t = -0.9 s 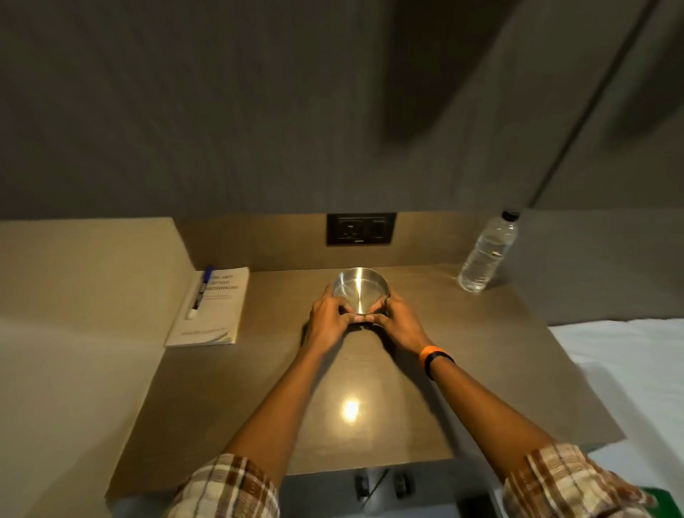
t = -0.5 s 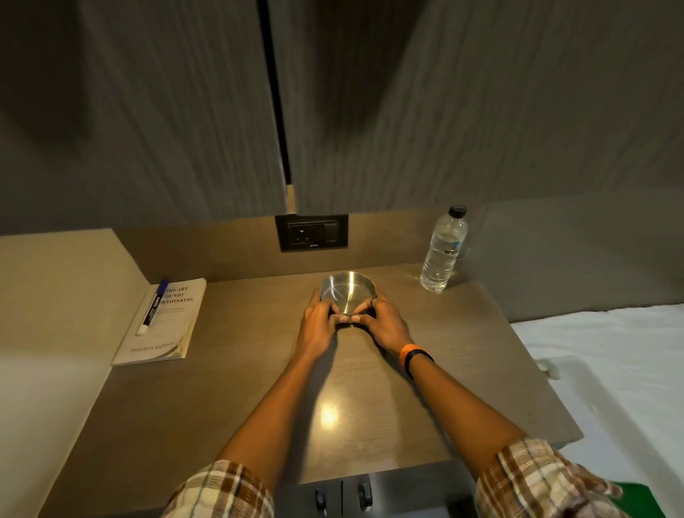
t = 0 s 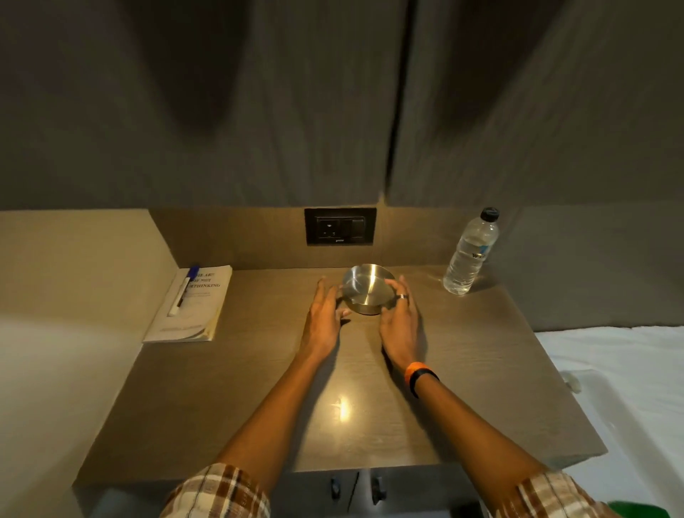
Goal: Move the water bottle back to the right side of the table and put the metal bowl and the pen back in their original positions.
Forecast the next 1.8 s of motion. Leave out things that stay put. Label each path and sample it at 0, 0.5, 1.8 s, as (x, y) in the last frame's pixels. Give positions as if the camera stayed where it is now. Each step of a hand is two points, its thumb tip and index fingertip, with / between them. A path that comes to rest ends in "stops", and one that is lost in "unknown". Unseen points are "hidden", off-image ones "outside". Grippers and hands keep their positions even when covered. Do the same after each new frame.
white marker pen with blue cap: (184, 290) (184, 290) (278, 297)
left hand: (343, 306)/(344, 282) (189, 314)/(182, 294) (280, 326)/(284, 306)
right hand: (385, 312)/(387, 283) (192, 315)/(199, 308) (285, 322)/(277, 306)

